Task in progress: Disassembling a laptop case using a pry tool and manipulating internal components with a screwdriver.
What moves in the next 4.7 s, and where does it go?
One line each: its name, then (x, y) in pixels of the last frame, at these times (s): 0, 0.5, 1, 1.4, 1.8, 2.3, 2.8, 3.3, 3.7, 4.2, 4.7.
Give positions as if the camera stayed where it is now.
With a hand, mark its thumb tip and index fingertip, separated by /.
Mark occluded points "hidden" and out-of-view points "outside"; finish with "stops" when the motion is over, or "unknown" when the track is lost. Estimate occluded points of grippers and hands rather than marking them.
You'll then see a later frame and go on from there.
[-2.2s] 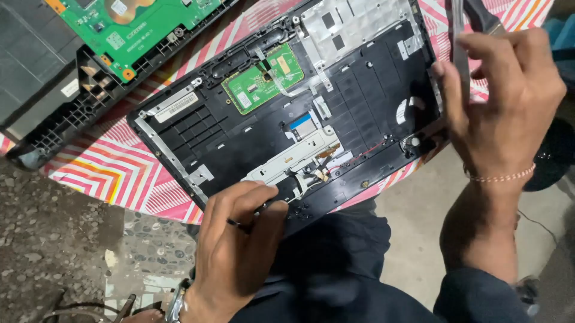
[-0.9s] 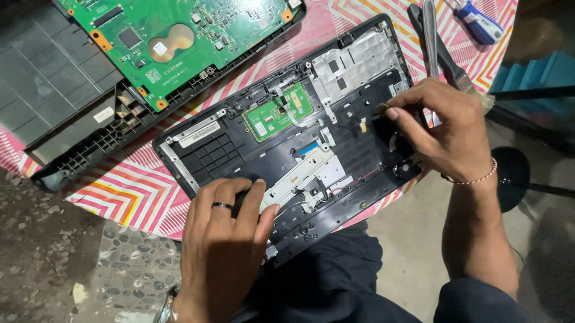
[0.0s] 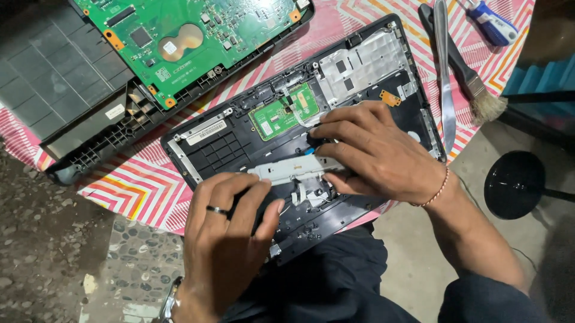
silver metal bracket plate: (298, 168) (341, 105) (355, 123) (363, 81) (349, 79) (342, 82) stops
thin speaker wire: hidden hidden hidden (313, 176) (293, 204) (297, 211) (298, 215) (297, 217) (313, 204) (330, 203) (323, 203)
left hand: (278, 195)/(267, 185) (303, 195)/(292, 174) (305, 154)/(304, 149) (295, 195)/(306, 187) (275, 222)/(285, 198) (275, 230)/(282, 214) (278, 233)/(283, 220) (275, 235)/(282, 229) (300, 216)/(303, 201) (310, 213)/(324, 210) (301, 212)/(313, 209)
right hand: (319, 176)/(319, 151) (369, 116)/(368, 85) (384, 132)/(390, 109) (396, 79)/(394, 56) (375, 71)/(376, 46) (382, 122)/(387, 103) (356, 190)/(352, 186) (358, 195)/(350, 185) (368, 187)/(371, 181) (382, 187)/(386, 186) (370, 191)/(371, 188)

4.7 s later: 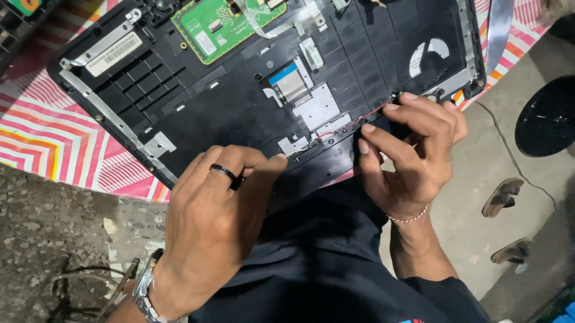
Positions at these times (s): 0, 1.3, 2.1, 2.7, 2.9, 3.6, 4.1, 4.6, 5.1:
long metal pry knife: (500, 31) (500, 31) (500, 31) outside outside (456, 123) (447, 117) (447, 103) (444, 141)
left hand: (265, 168)/(279, 164) (273, 181)/(273, 170) (260, 176)/(275, 171) (276, 173)/(268, 178) (278, 177)/(268, 184) (269, 179)/(279, 162) (267, 176)/(275, 164) (267, 174)/(278, 164) (271, 182)/(277, 173)
right hand: (365, 135)/(367, 131) (364, 134)/(355, 131) (521, 52)/(537, 39) outside/(525, 10) outside (369, 131)/(382, 134) (369, 130)/(383, 131) (357, 128)/(372, 128) (366, 142)/(374, 139)

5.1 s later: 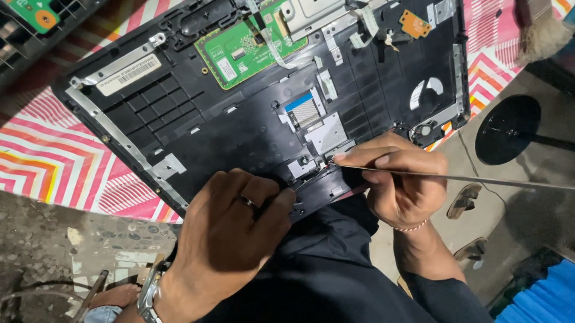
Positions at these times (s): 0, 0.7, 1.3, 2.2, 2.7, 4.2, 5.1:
long metal pry knife: (463, 179) (459, 159) (460, 188) (456, 176) (450, 197) (462, 191) (478, 195)
left hand: (283, 203)/(291, 195) (281, 199)/(286, 192) (278, 197)/(290, 179) (281, 194)/(290, 188) (282, 193)/(290, 188) (285, 192)/(283, 190) (291, 196)/(293, 187)
right hand: (379, 168)/(386, 166) (378, 159)/(387, 160) (374, 185)/(367, 172) (383, 186)/(370, 168) (367, 177)/(364, 182) (380, 182)/(373, 175) (400, 175)/(393, 173)

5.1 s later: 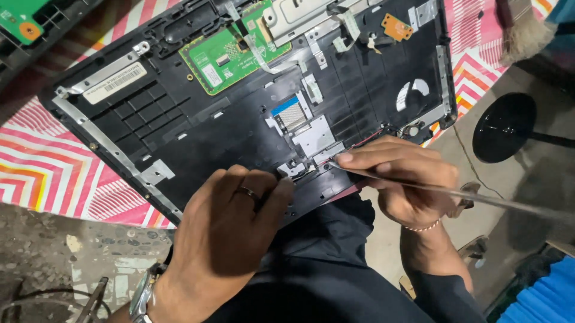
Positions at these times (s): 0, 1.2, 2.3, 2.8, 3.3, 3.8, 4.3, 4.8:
black laptop top case: (272, 97) (272, 97) (265, 101) (261, 105) stops
long metal pry knife: (460, 194) (444, 201) (420, 183) (417, 218) (419, 220) (412, 220) (414, 239) (413, 192)
thin speaker wire: (303, 176) (298, 177) (291, 178) (286, 178) (288, 176) stops
left hand: (281, 198)/(282, 189) (275, 187)/(283, 185) (275, 186)/(273, 183) (271, 178)/(270, 184) (263, 178)/(269, 181) (278, 180)/(277, 178) (285, 173)/(271, 182) (283, 175)/(268, 181)
right hand: (386, 176)/(380, 173) (358, 188)/(365, 188) (363, 184)/(374, 170) (343, 201)/(351, 196) (358, 207)/(361, 193) (343, 204)/(346, 191) (340, 192)/(344, 198) (341, 180)/(349, 174)

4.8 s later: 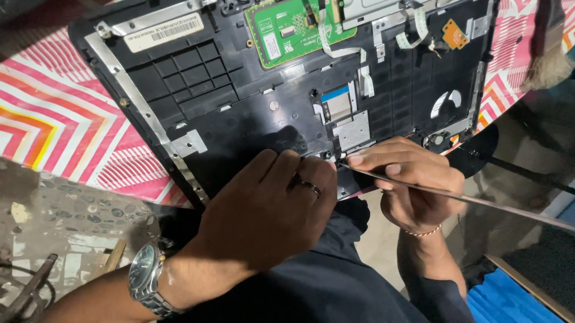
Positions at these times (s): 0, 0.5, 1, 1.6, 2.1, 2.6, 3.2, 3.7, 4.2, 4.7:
long metal pry knife: (463, 198) (472, 206) (479, 189) (469, 220) (466, 228) (457, 247) (465, 211) (470, 193) (464, 202) (445, 258)
left hand: (330, 166)/(312, 170) (317, 170)/(313, 166) (326, 177)/(311, 185) (319, 156)/(318, 166) (318, 153)/(317, 168) (313, 149)/(312, 182) (325, 166)/(315, 169) (320, 167)/(317, 170) (322, 160)/(318, 170) (328, 160)/(315, 177)
right hand: (382, 178)/(394, 174) (397, 190)/(407, 180) (419, 179)/(430, 171) (388, 192)/(399, 189) (395, 204)/(390, 194) (376, 191)/(366, 184) (377, 188)/(391, 180) (401, 183)/(434, 181) (378, 188)/(406, 188) (379, 192)/(365, 193)

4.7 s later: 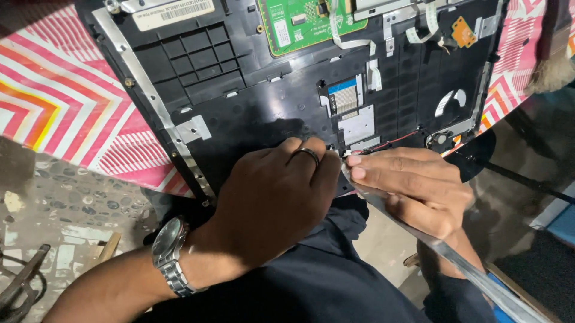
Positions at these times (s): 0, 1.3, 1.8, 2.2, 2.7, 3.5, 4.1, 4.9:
long metal pry knife: (449, 254) (460, 208) (454, 202) (459, 192) (459, 174) (456, 176) (439, 163) (416, 165)
thin speaker wire: (342, 160) (322, 172) (316, 172) (316, 174) (320, 173) (315, 176) (311, 179) (305, 179)
left hand: (334, 154)/(320, 170) (291, 186)/(308, 178) (283, 187)/(301, 168) (287, 185)/(302, 171) (292, 191)/(310, 178) (292, 187)/(301, 181) (264, 171)/(287, 175) (271, 183)/(278, 186)
right hand: (384, 188)/(370, 188) (382, 187)/(400, 182) (369, 184)/(383, 183) (379, 180)/(397, 176) (369, 170)/(371, 178) (371, 170)/(390, 169) (381, 159)/(403, 154) (368, 161)/(387, 156)

